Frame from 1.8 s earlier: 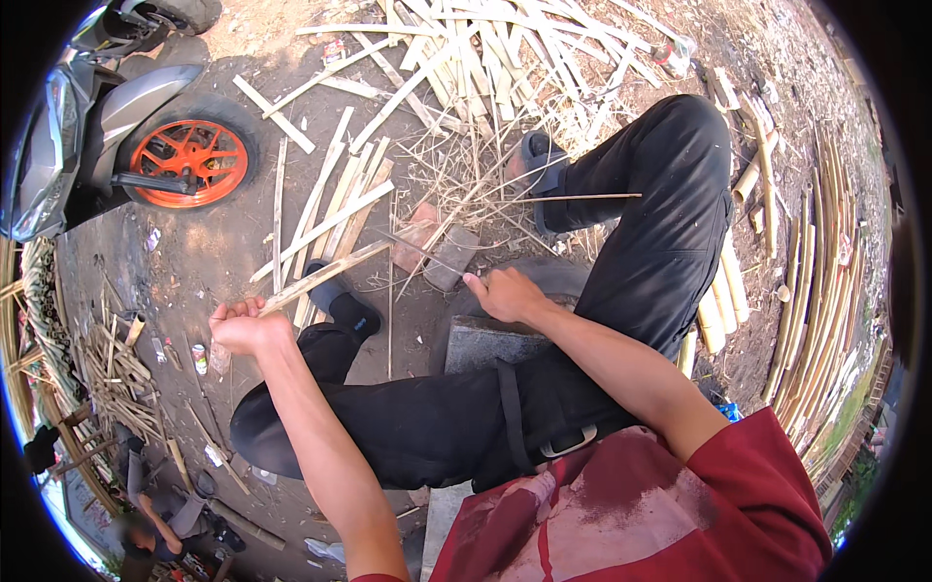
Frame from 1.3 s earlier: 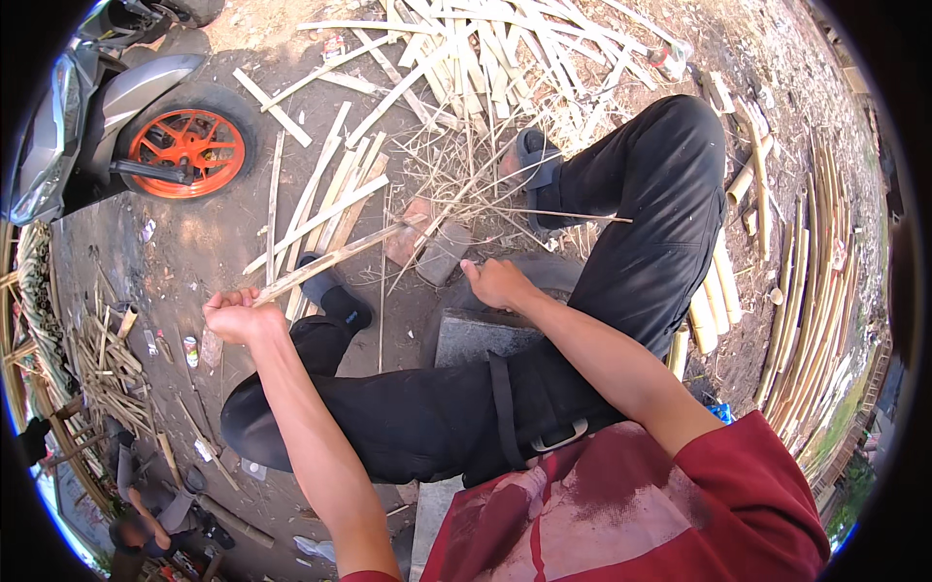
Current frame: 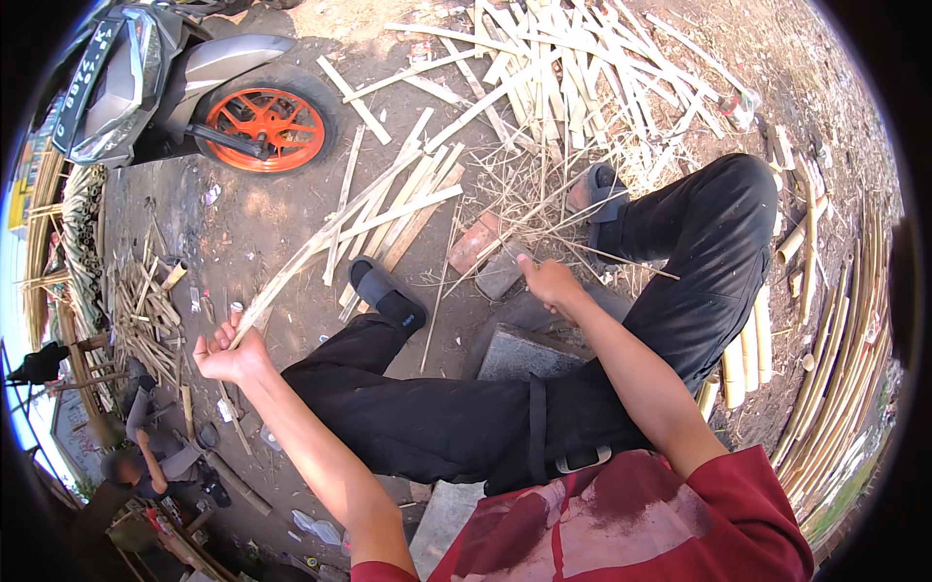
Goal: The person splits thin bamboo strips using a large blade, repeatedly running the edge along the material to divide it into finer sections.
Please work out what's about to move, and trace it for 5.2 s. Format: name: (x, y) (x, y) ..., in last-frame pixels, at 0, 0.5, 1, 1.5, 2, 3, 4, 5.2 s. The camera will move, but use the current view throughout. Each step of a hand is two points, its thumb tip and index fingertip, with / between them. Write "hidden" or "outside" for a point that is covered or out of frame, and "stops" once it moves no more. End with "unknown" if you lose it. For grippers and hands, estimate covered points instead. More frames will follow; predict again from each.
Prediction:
machete with wooden handle: (504, 244) (556, 227) (534, 199) (531, 86) (548, 25) (484, 197) (499, 249) (753, 277)
thin bamboo strip: (317, 243) (224, 336) (368, 250) stops
flat pale bamboo strip: (488, 99) (488, 99) (488, 99) (507, 90) (484, 86) (356, 258) (455, 216) (427, 197)
left hand: (199, 337)/(216, 353) (209, 369)/(216, 366) (386, 163)/(381, 163) (452, 159)/(446, 152) (517, 218)/(509, 220) (309, 217)/(331, 238) (365, 209)/(356, 183) (355, 191)/(387, 186)
right hand: (524, 256)/(539, 293) (580, 228)/(605, 245) (572, 202)/(599, 200) (579, 113)/(612, 132) (531, 81)/(550, 103) (493, 235)/(506, 235) (493, 250)/(503, 286) (766, 295)/(767, 315)

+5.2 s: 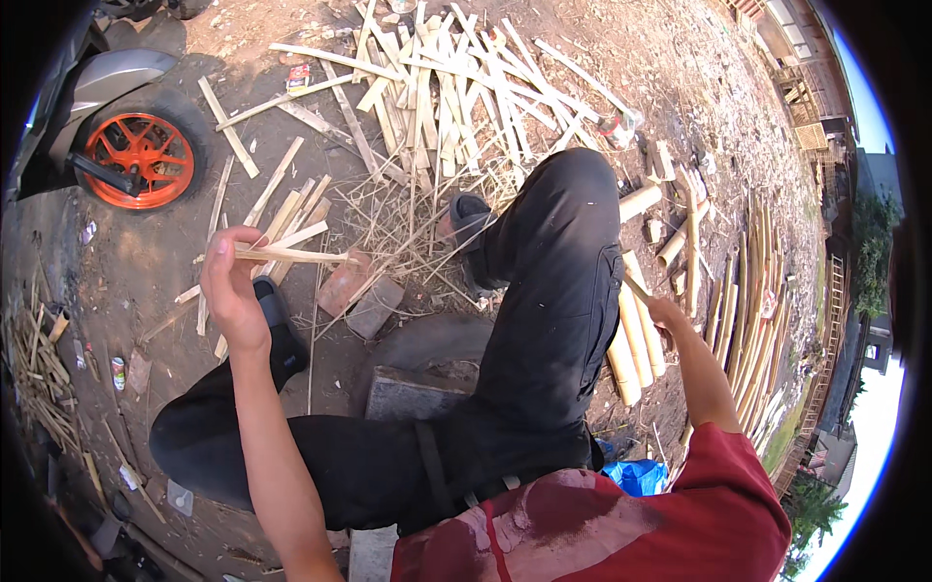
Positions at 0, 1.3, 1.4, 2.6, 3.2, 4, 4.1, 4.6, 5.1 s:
machete with wooden handle: (636, 288) (643, 302) (638, 284) (380, 205) (347, 274) (345, 280) (326, 266) (353, 289) (346, 281)
flat pale bamboo strip: (291, 256) (329, 242) (324, 246) (283, 283) (276, 264) (279, 259) (275, 267) (271, 271) (249, 286)
left hand: (219, 243)/(253, 235) (243, 236)/(293, 232) (240, 237)/(289, 233) (213, 273)/(232, 288) (185, 233)/(211, 246) (189, 197)/(218, 202) (183, 200)/(210, 204) (182, 209)/(208, 211) (160, 246)/(185, 247)
right hand: (652, 303)/(654, 321) (656, 318)/(670, 330) (646, 290)/(657, 304) (405, 292)/(417, 308) (380, 313)/(385, 309) (372, 330)/(382, 337) (359, 317)/(372, 323) (380, 325)/(393, 324) (403, 308)/(405, 303)

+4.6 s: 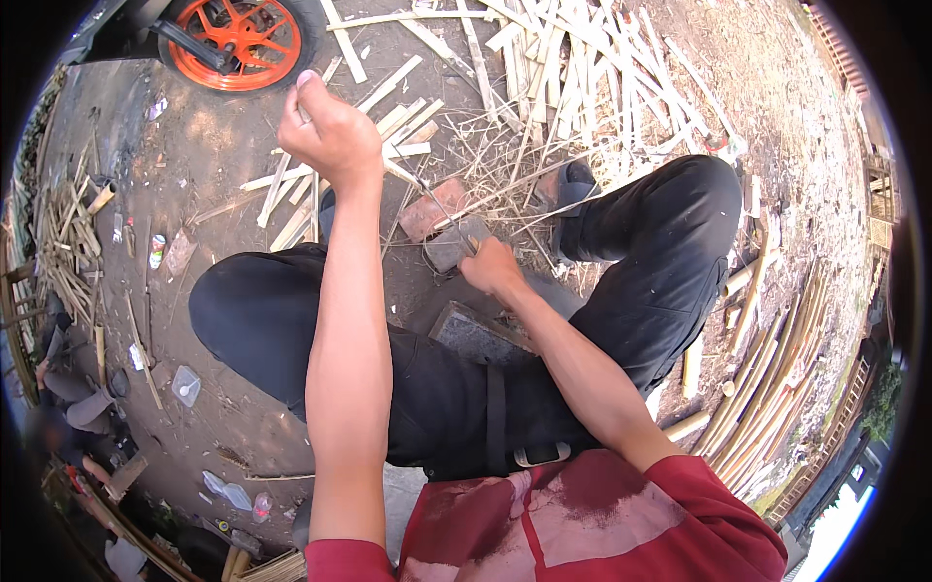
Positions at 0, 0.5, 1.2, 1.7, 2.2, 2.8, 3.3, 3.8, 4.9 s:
machete with wooden handle: (449, 217) (443, 207) (475, 85) (455, 162) (454, 165) (454, 147) (453, 232) (460, 217) (473, 241)
flat pale bamboo strip: (393, 169) (356, 180) (381, 187) (388, 183) (386, 179) (400, 181) (392, 182) (397, 179) (401, 179)
left hand: (310, 75)/(336, 88) (265, 111)/(292, 120) (280, 106)/(307, 117) (292, 93)/(321, 108) (262, 110)/(292, 114) (272, 111)/(304, 132) (260, 122)/(291, 138) (278, 120)/(305, 138) (300, 103)/(317, 107)
right hand: (467, 261)/(478, 264) (493, 251)/(495, 246) (501, 140)/(521, 145) (472, 234)/(478, 240) (472, 235)/(477, 240) (475, 253)/(473, 247) (466, 274)/(474, 272) (468, 269)/(473, 270) (478, 279)/(486, 292)

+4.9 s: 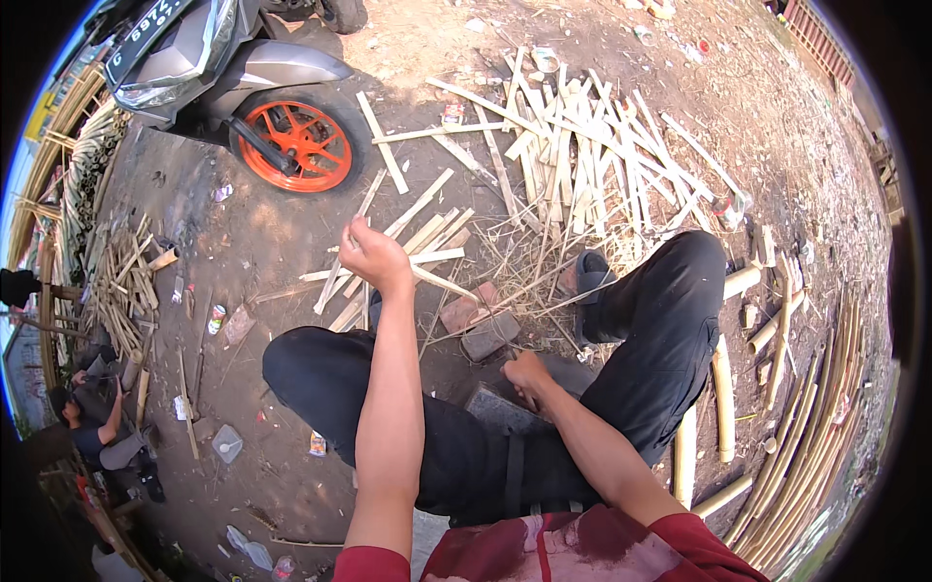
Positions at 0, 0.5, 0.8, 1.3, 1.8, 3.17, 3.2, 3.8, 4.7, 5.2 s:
machete with wooden handle: (498, 332) (493, 253) (483, 237) (450, 162) (449, 208) (625, 222) (627, 219) (716, 110) (514, 235) (518, 237)
flat pale bamboo strip: (430, 278) (420, 226) (403, 241) (423, 245) (426, 256) (543, 226) (554, 217) (658, 99) (471, 304) (451, 277)
left hand: (352, 216)/(364, 220) (402, 222)/(412, 236) (418, 228)/(414, 235) (420, 243)/(427, 233) (449, 254)/(433, 234) (474, 296)/(469, 296) (475, 301)/(471, 301) (490, 196)/(464, 157) (458, 295)/(461, 283) (433, 271)/(435, 264)
right hand: (503, 364)/(511, 375) (498, 311)/(510, 326) (502, 295)/(510, 319) (495, 243)/(484, 292) (504, 262)/(492, 306) (581, 259)/(577, 270) (580, 256)/(575, 265) (604, 167)/(618, 187) (501, 302)/(507, 319) (511, 301)/(515, 322)

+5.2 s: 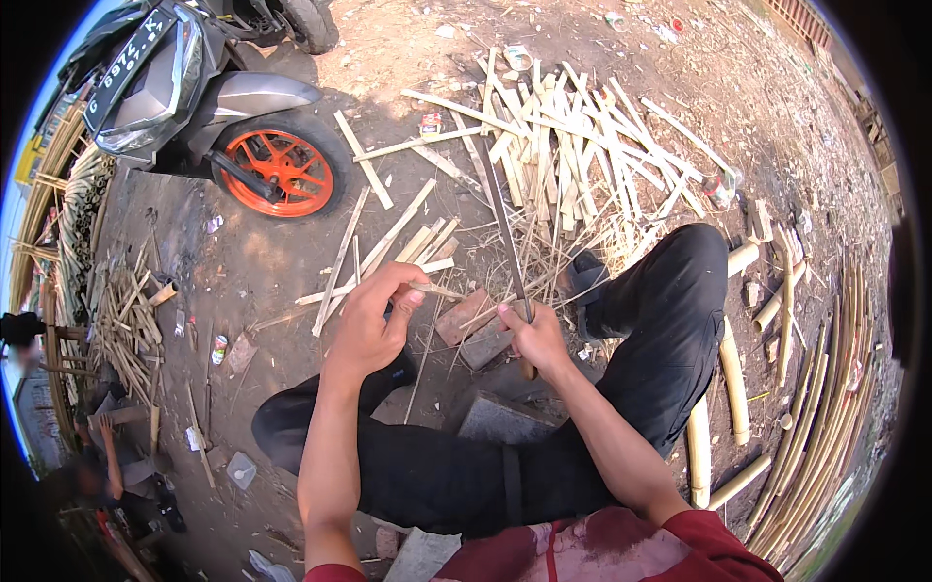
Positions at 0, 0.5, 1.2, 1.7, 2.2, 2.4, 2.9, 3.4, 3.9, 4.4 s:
machete with wooden handle: (505, 240) (510, 342) (539, 237) (419, 253) (391, 230) (384, 233) (380, 249) (414, 282) (433, 298) (459, 306)
flat pale bamboo strip: (434, 290) (323, 308) (395, 297) (425, 301) (437, 295) (437, 295) (440, 297) (437, 290) (429, 294) (421, 295)
left hand: (416, 286)/(417, 278) (289, 285)/(287, 275) (386, 296)/(381, 290) (414, 307)/(404, 298) (419, 302)/(404, 292) (421, 302)/(405, 291) (414, 305)/(396, 301) (389, 290)/(378, 282) (366, 288)/(355, 284) (359, 289)/(357, 284)
right hand: (503, 306)/(510, 326) (553, 347)/(574, 347) (555, 276)/(563, 302) (473, 323)/(474, 368) (462, 322)/(463, 361) (458, 322)/(464, 361) (459, 334)/(469, 368) (471, 336)/(481, 364) (471, 341)/(483, 363) (489, 338)/(501, 362)

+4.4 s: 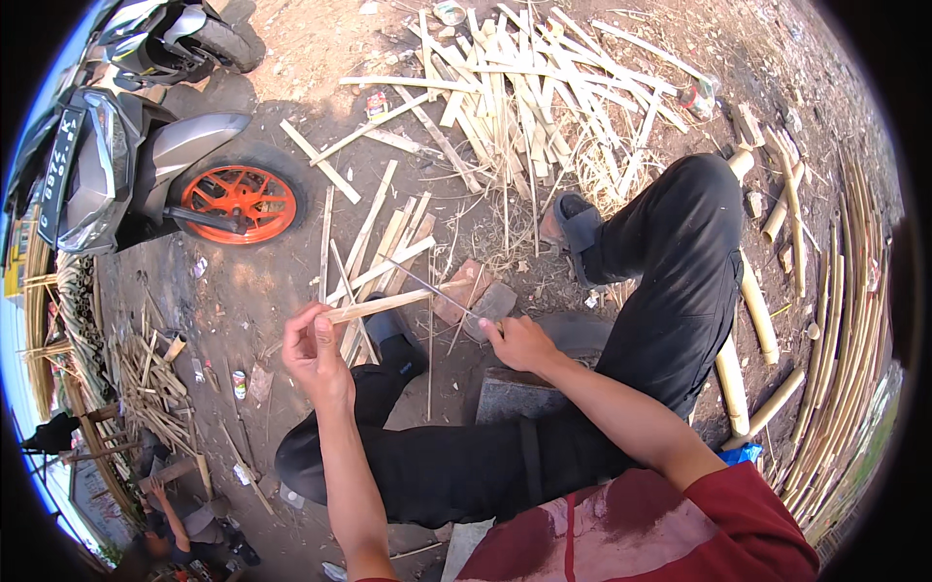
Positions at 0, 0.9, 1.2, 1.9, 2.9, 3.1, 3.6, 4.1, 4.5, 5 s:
machete with wooden handle: (440, 294) (442, 292) (396, 294) (446, 295) (385, 301) (451, 289) (421, 288) (394, 280) (355, 223) (360, 272)
left hand: (323, 319)/(322, 313) (317, 315)/(320, 306) (319, 323)/(326, 315) (318, 319)/(327, 316) (326, 334)/(334, 324) (321, 330)/(329, 321) (311, 320)/(319, 314) (317, 307)/(321, 298) (366, 309)/(351, 296) (368, 312)/(356, 307)
right hand: (477, 321)/(498, 339) (483, 316)/(501, 336) (453, 326)/(472, 344) (472, 316)/(493, 329) (452, 322)/(478, 347) (478, 310)/(498, 331) (468, 318)/(487, 333) (449, 311)/(468, 333) (433, 306)/(450, 337) (437, 324)/(460, 344)

